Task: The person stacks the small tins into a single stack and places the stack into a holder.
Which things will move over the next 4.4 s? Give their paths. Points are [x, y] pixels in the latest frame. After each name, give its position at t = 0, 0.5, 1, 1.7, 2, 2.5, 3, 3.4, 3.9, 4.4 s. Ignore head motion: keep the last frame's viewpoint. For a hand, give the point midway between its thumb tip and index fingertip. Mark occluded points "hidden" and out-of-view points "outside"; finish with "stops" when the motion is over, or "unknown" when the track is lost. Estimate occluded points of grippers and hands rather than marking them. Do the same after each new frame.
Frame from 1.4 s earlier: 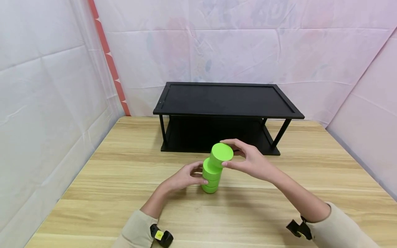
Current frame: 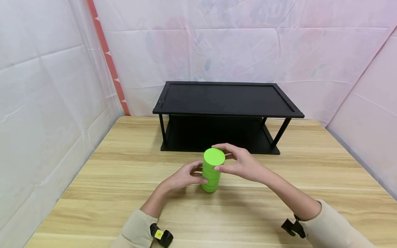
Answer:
round green tin: [214, 159] [214, 160] [214, 160] [214, 160] [214, 160] [215, 157] [217, 156] [219, 156] [220, 154] [222, 149]
stack of three green tins: [211, 179] [211, 179] [211, 179] [212, 179] [212, 179] [212, 177] [214, 177] [215, 177] [216, 174] [217, 171]
left hand: [213, 172] [214, 175] [211, 182] [214, 184] [214, 184] [214, 184] [215, 184] [216, 183] [217, 182] [219, 177]
right hand: [218, 161] [221, 167] [218, 180] [217, 185] [216, 185] [216, 184] [217, 185] [217, 184] [218, 182] [219, 180]

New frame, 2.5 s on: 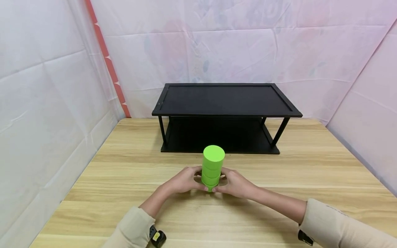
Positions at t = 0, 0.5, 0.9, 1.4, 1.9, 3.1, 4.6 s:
round green tin: [213, 157] [216, 157] [217, 156] [219, 154] [220, 150] [223, 143] [224, 133]
stack of three green tins: [211, 177] [212, 177] [213, 177] [214, 174] [216, 171] [219, 165] [220, 157]
left hand: [213, 184] [214, 184] [215, 183] [217, 182] [218, 178] [221, 173] [222, 163]
right hand: [215, 184] [216, 185] [216, 184] [217, 183] [218, 180] [223, 176] [224, 167]

